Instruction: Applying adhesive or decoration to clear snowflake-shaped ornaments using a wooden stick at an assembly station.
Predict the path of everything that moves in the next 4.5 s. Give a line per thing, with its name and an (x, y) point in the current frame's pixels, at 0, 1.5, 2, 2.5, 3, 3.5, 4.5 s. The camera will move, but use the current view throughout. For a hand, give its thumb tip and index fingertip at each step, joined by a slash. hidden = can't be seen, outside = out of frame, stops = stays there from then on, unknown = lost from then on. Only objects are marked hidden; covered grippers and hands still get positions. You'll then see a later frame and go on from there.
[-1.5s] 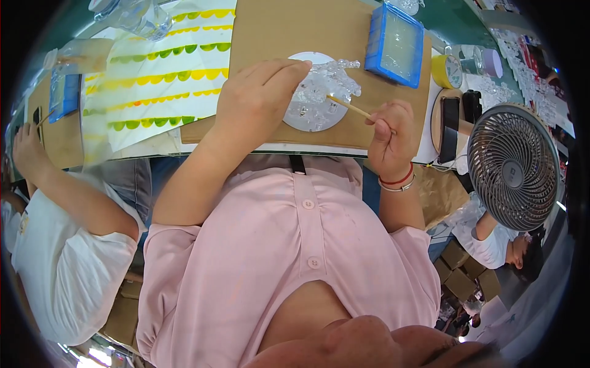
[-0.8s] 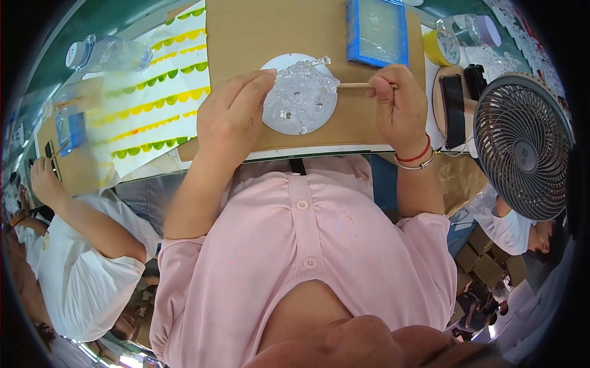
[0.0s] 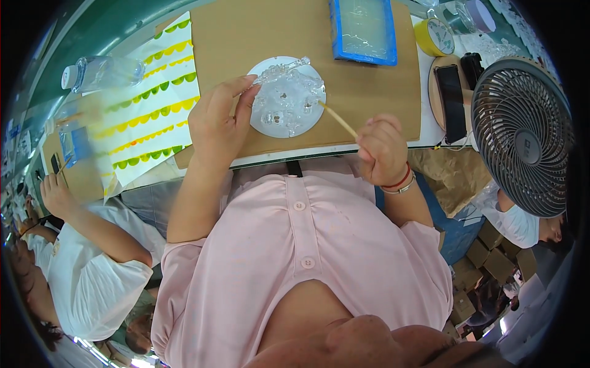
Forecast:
wooden glue brush: (340, 121) (342, 98) (337, 88) (329, 116) (329, 119) (337, 114) (331, 132)
clear ornament on white round base: (286, 97) (273, 87) (272, 88) (271, 88) (270, 94) (276, 99) (273, 101)
left hand: (254, 87)/(247, 83) (235, 86)/(227, 79) (234, 86)/(226, 79) (235, 83)/(227, 80) (237, 96)/(226, 85) (247, 86)/(247, 59) (280, 137)/(256, 85)
right hand: (356, 145)/(360, 136) (376, 113)/(373, 105) (363, 95)/(361, 91) (347, 125)/(350, 126) (352, 129)/(352, 126) (360, 122)/(359, 123) (354, 142)/(353, 142)

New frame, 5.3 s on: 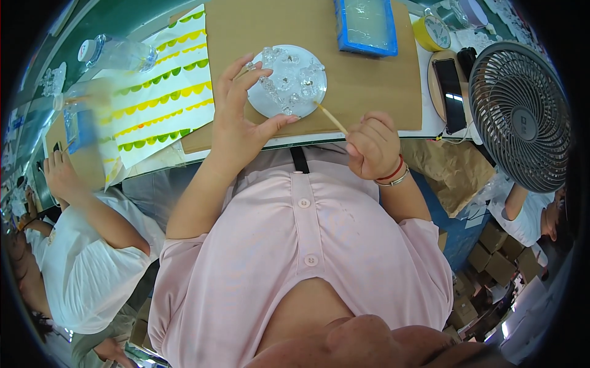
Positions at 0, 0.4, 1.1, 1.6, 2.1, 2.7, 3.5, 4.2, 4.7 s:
wooden glue brush: (334, 121) (341, 110) (339, 116) (339, 110) (333, 117) (336, 111) (338, 109) (394, 42) (396, 49)
clear ornament on white round base: (287, 83) (288, 83) (288, 83) (288, 82) (283, 84) (290, 82) (286, 85) (283, 67) (284, 67)
left hand: (291, 118)/(269, 72) (302, 119)/(274, 76) (296, 122)/(258, 56) (269, 99)/(266, 73) (272, 103)/(264, 84) (278, 104)/(267, 68) (292, 121)/(274, 85) (296, 99)/(272, 68) (264, 33)/(248, 14)
right hand: (346, 140)/(349, 135) (362, 124)/(361, 123) (357, 127)/(358, 128) (357, 121)/(357, 122) (351, 131)/(351, 130) (351, 121)/(355, 121) (355, 118)/(355, 121) (421, 38)/(418, 42) (421, 45)/(418, 49)

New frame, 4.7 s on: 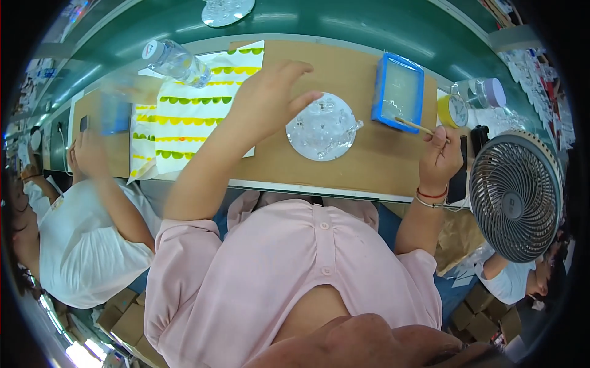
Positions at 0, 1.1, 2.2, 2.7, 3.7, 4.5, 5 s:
wooden glue brush: (418, 127) (372, 143) (363, 149) (356, 167) (373, 150) (363, 168) (369, 173)
clear ornament on white round base: (322, 126) (322, 126) (323, 128) (322, 137) (326, 145) (330, 154) (331, 158)
clear ornament on white round base: (228, 9) (276, 74) (253, 85) stops
left hand: (314, 91)/(304, 67) (256, 69)/(254, 58) (311, 157)/(314, 127) (318, 161)/(320, 143) (321, 157)/(325, 150) (328, 162)/(332, 155) (335, 166)/(338, 158)
right hand: (439, 128)/(436, 129) (386, 149)/(386, 152) (372, 150)/(375, 154) (366, 171)/(369, 174) (390, 158)/(389, 158) (373, 173)/(375, 174) (380, 182)/(381, 184)

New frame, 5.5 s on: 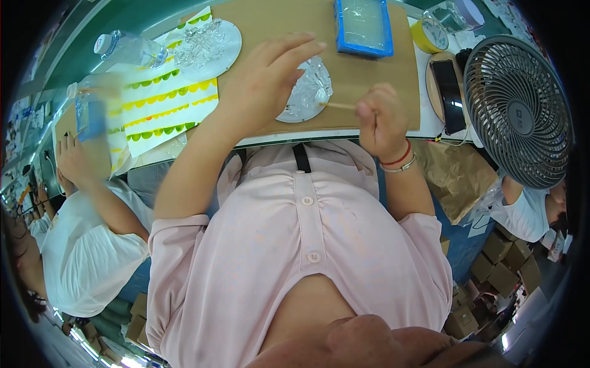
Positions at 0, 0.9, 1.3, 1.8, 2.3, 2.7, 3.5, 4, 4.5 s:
wooden glue brush: (342, 106) (411, 102) (415, 71) (386, 46) (388, 46) (392, 44) (313, 96) (287, 74) (282, 76)
clear ornament on white round base: (302, 87) outside outside stops
clear ornament on white round base: (208, 49) (208, 49) (208, 49) (219, 48) (267, 64) stops
left hand: (299, 69)/(317, 46) outside (207, 20)/outside (195, 44)/(199, 34) (263, 33)/(245, 29) (248, 41)/(241, 31) (235, 59)/(228, 44) (238, 63)/(235, 48) (244, 63)/(240, 47)
right hand: (359, 101)/(361, 106) (461, 147)/(450, 127) (455, 106)/(446, 90) (409, 46)/(408, 48) (407, 43)/(408, 43) (411, 44)/(412, 44) (339, 105)/(341, 105) (295, 95)/(299, 89) (304, 79)/(311, 79)

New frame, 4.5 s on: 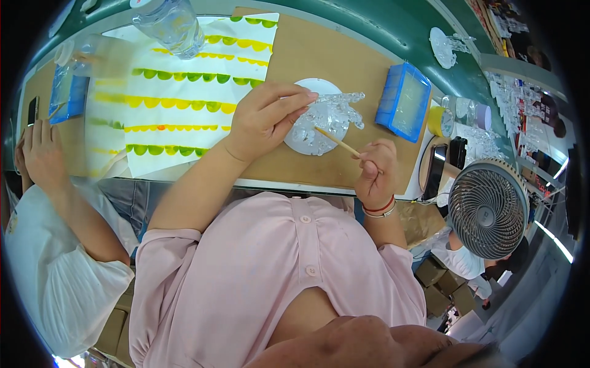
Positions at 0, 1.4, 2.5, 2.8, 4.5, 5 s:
wooden glue brush: (338, 142) (341, 117) (352, 130) (354, 126) (373, 136) (380, 151)
left hand: (303, 108)/(314, 96) (299, 108)/(314, 96) (298, 105)/(309, 96) (297, 106)/(310, 96) outside outside
right hand: (363, 159)/(363, 157) (358, 125)/(361, 130) (367, 143)/(372, 141) (376, 137)/(378, 132) (381, 152)/(384, 150) (392, 172)/(394, 172)

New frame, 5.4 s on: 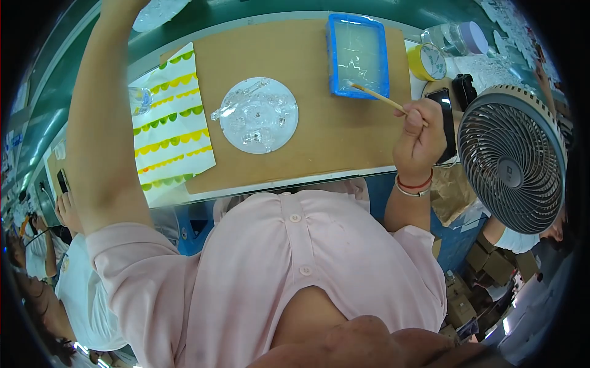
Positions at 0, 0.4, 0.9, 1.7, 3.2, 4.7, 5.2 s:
wooden glue brush: (380, 97) (379, 95) (342, 127) (314, 111) (306, 157) (313, 149) (298, 165)
clear ornament on white round base: (258, 115) (258, 115) (258, 115) (261, 115) (260, 127) stops
clear ornament on white round base: (159, 11) (199, 55) (188, 76) stops
left hand: outside (181, 56)/(182, 30) (206, 108)/(199, 86) (226, 105)/(223, 97) (228, 126)/(221, 119) (259, 152)/(234, 110) (260, 155)/(245, 113)
right hand: (414, 109)/(410, 104) (409, 107)/(407, 104) (370, 148)/(370, 140) (330, 116)/(332, 114) (319, 162)/(323, 164) (322, 168)/(325, 167) (312, 186)/(314, 181)

